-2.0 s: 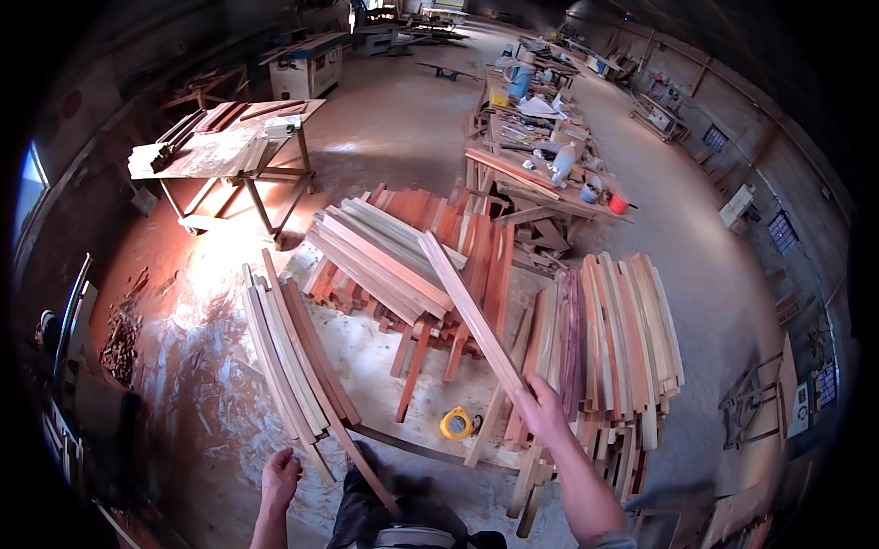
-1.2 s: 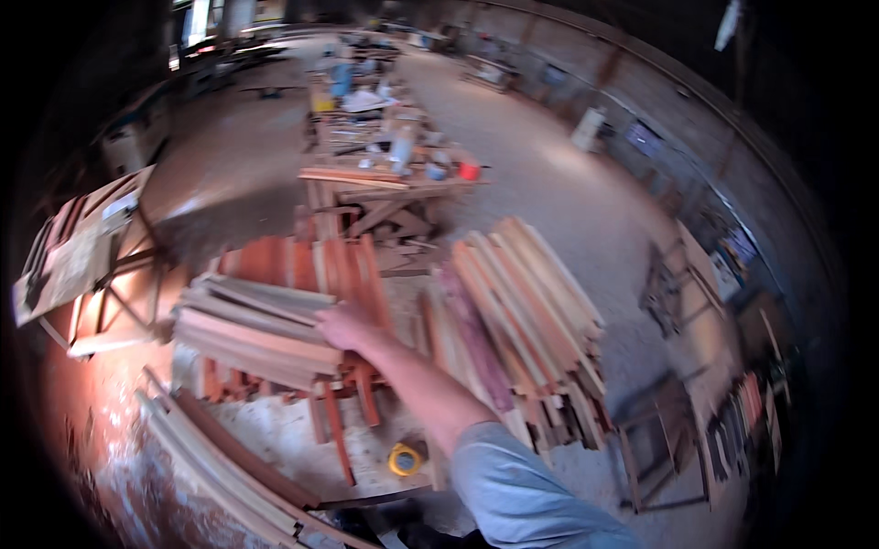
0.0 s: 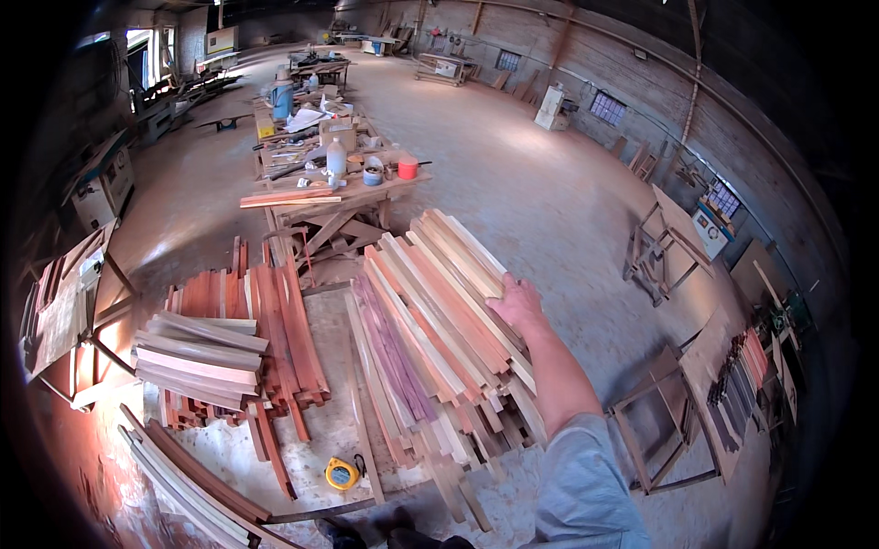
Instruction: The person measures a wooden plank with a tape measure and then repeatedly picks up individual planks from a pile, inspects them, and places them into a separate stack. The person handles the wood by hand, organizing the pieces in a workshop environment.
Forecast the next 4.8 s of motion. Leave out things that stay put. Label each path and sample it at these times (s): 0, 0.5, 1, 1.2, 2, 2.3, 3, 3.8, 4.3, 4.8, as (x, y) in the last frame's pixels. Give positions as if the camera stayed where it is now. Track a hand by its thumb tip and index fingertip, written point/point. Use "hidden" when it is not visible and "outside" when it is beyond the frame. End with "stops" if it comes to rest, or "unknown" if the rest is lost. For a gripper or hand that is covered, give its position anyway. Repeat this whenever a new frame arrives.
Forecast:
bundle of pale wooden planks: (467, 257) (405, 300) (218, 461) (215, 497) (221, 495) (216, 491) (209, 492) (190, 429) (189, 384) (197, 381)
long tan wooden plank: hidden hidden hidden hidden hidden hidden (202, 496) (238, 406) (270, 403) (271, 407)
left hand: outside (228, 522)/(221, 509) (223, 476)/(247, 452) (216, 508)/(235, 474) (209, 508)/(226, 472) (214, 508)/(227, 475) (210, 493)/(222, 463) (167, 418)/(182, 408) (183, 377)/(193, 388) (198, 384)/(197, 385)
right hand: (490, 303)/(508, 277) (457, 327)/(432, 339) (309, 522)/(287, 479) (304, 540)/(283, 502) (332, 519)/(324, 493) (334, 524)/(328, 515) (342, 542)/outside (314, 472)/(306, 466) (336, 466)/(318, 470) (340, 483)/(333, 478)

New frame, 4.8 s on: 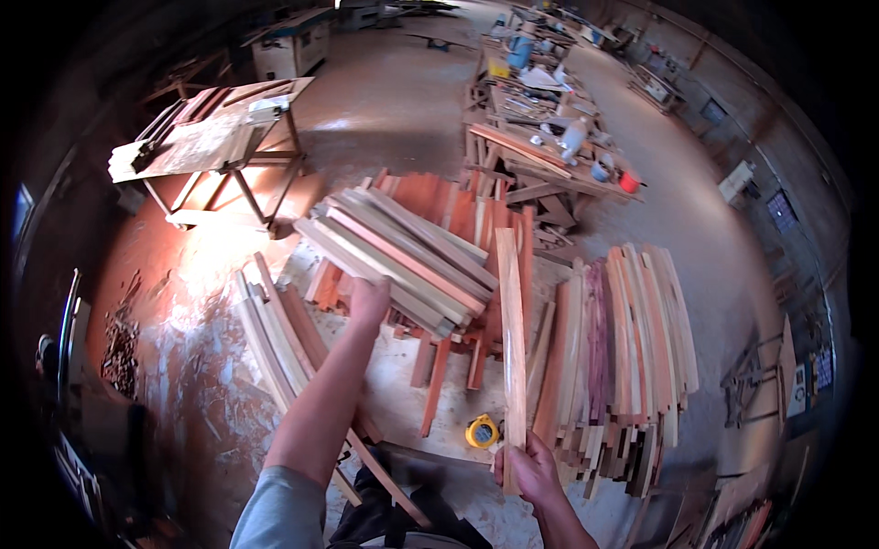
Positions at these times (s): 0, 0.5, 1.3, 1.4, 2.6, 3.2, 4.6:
long tan wooden plank: (514, 357) (415, 363) (322, 374) (321, 369) (316, 368) (316, 368) hidden
pair of cream wooden planks: hidden hidden hidden hidden (621, 346) (621, 346) (606, 378)
pair of orange and tan planks: hidden hidden hidden hidden (643, 353) (644, 348) (635, 396)
left hand: (383, 277)/(378, 277) (379, 325)/(374, 317) (291, 437)/(286, 424) (291, 436)/(286, 423) (379, 458)/(376, 439) (376, 454)/(375, 436) (601, 448)/(603, 444)
right hand: (510, 448)/(505, 440) (455, 466)/(455, 450) (340, 415)/(352, 409) (342, 417)/(354, 409) (630, 425)/(655, 415) (616, 406)/(652, 404) (618, 468)/(613, 461)

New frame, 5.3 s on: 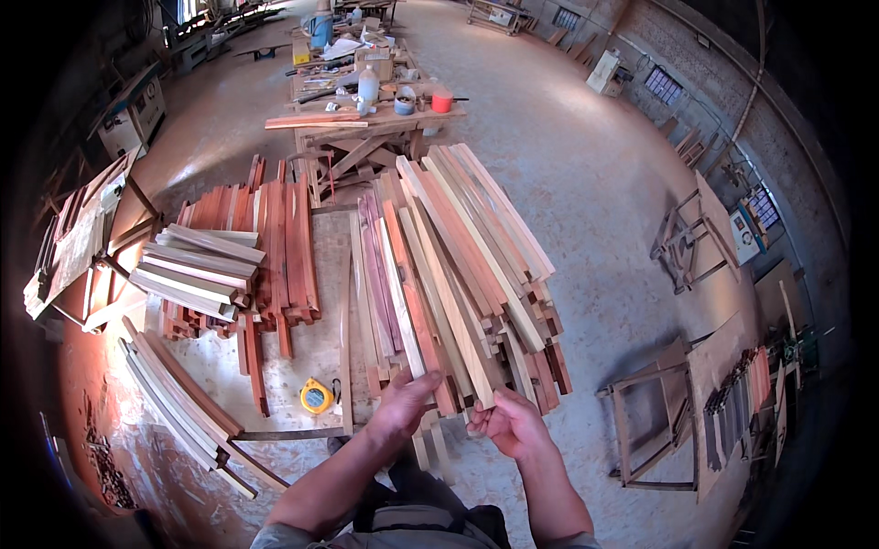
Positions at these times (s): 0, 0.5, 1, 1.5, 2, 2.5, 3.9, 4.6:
pair of cream wooden planks: (402, 302) (415, 305) (404, 298) (416, 299) (393, 318) (323, 335) (185, 294) (188, 263)
pair of orange and tan planks: (442, 306) (445, 308) (449, 302) (453, 298) (438, 308) (423, 301) (418, 290) (413, 289)
left hand: (438, 374)/(436, 365) (455, 382)/(450, 369) (436, 372)/(434, 375) (455, 363)/(455, 363) (394, 384)/(417, 375) (323, 412)/(351, 402) (210, 323)/(225, 313) (221, 286)/(227, 283)
right hand: (497, 392)/(484, 391) (483, 392)/(470, 382) (490, 387)/(479, 380) (503, 376)/(486, 372) (469, 396)/(462, 382) (460, 399)/(485, 370) (461, 382)/(486, 370) (459, 378)/(473, 369)

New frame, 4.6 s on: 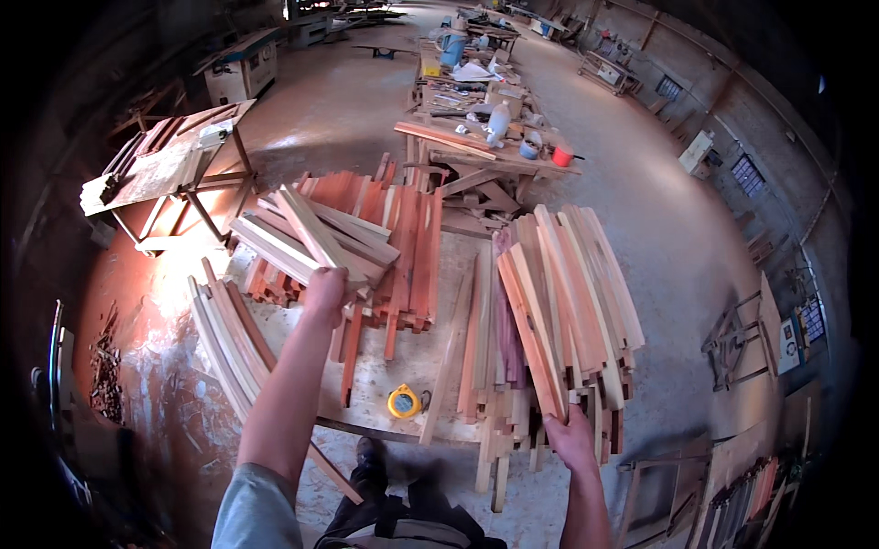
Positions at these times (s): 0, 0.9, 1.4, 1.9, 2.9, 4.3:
pair of orange and tan planks: (534, 332) (348, 338) (299, 369) (225, 391) (217, 366) (217, 366)
left hand: (346, 271)/(352, 269) (368, 377)/(376, 362) (316, 384)/(324, 382) (225, 388)/(232, 386) (221, 372)/(219, 371) (212, 407)/(196, 400)
right hand: (548, 419)/(559, 414) (404, 451)/(422, 427) (364, 470)/(376, 435) (435, 458)/(447, 425) (524, 421)/(538, 403) (566, 369)/(582, 356)

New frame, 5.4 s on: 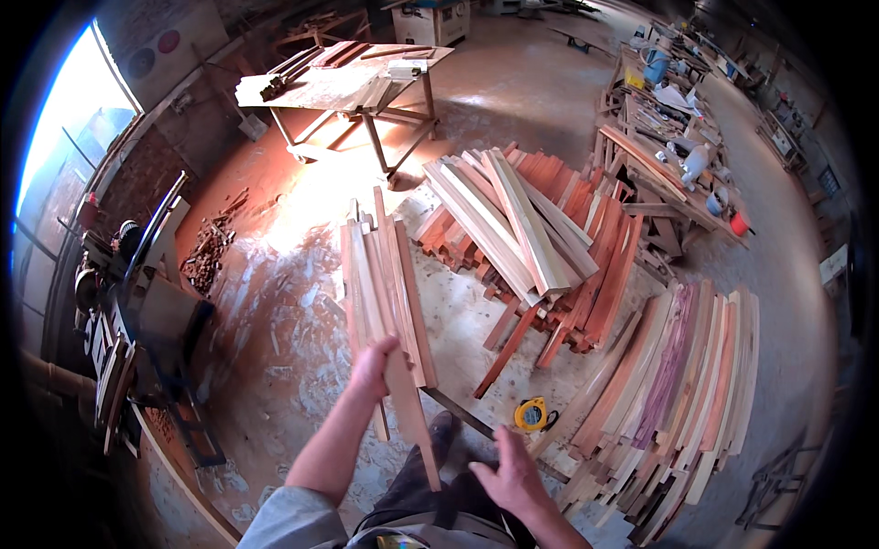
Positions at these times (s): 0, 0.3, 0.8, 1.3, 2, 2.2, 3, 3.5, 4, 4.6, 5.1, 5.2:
long pinkish-brown wooden plank: (383, 336) (369, 291) (358, 297) stops
short salmon wooden plank: hidden (732, 373) (723, 371) (711, 371) (580, 252) (560, 229) (550, 226) stops
long cream wooden plank: (725, 393) (725, 393) (725, 393) (725, 393) (725, 393) (725, 393) (725, 393) (725, 393) (727, 393) (722, 417) (712, 390) (708, 378)
left hand: (400, 336)/(402, 342) (366, 311)/(366, 308) (347, 296)/(332, 295) (356, 320)/(332, 302) (364, 333)/(337, 314) (362, 333)/(338, 314) (353, 322)/(336, 313) (347, 313)/(335, 300) (347, 313)/(335, 299) (348, 318)/(335, 296) (350, 322)/(339, 311) (352, 331)/(344, 323)
right hand: (478, 466)/(504, 430) (585, 457)/(611, 437) (698, 439)/(710, 437) (697, 424)/(690, 427) (595, 321)/(596, 327) (574, 288)/(582, 280) (679, 393)/(697, 378) (700, 442)/(714, 441) (703, 439)/(720, 439) (665, 484)/(689, 482) (686, 444)/(711, 443) (685, 431)/(707, 427)

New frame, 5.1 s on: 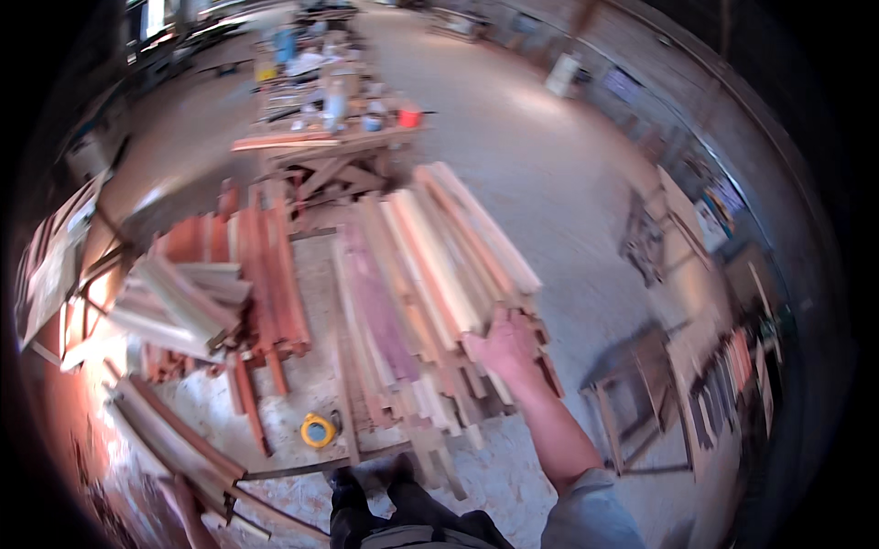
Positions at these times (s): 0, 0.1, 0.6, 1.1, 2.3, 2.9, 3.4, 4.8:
long cream wooden plank: (453, 281) (445, 274) (340, 284) (174, 445) hidden hidden (171, 457) hidden
bundle of pink and orange planks: (481, 231) (481, 231) (481, 231) (481, 231) (481, 231) (478, 222) (454, 251) (195, 460)
left hand: (179, 471)/(168, 469) (184, 476)/(177, 476) (187, 473)/(176, 474) (191, 472)/(171, 474) (182, 472)/(178, 472) (182, 490)/(172, 487) (175, 497)/(156, 487) (204, 481)/(207, 470)
right hand: (479, 339)/(511, 313) (470, 328)/(495, 303) (383, 372)/(381, 326) (198, 465)/(190, 436) (365, 323)/(372, 301) (495, 277)/(516, 251) (511, 308)/(479, 312) (261, 501)/(244, 469)

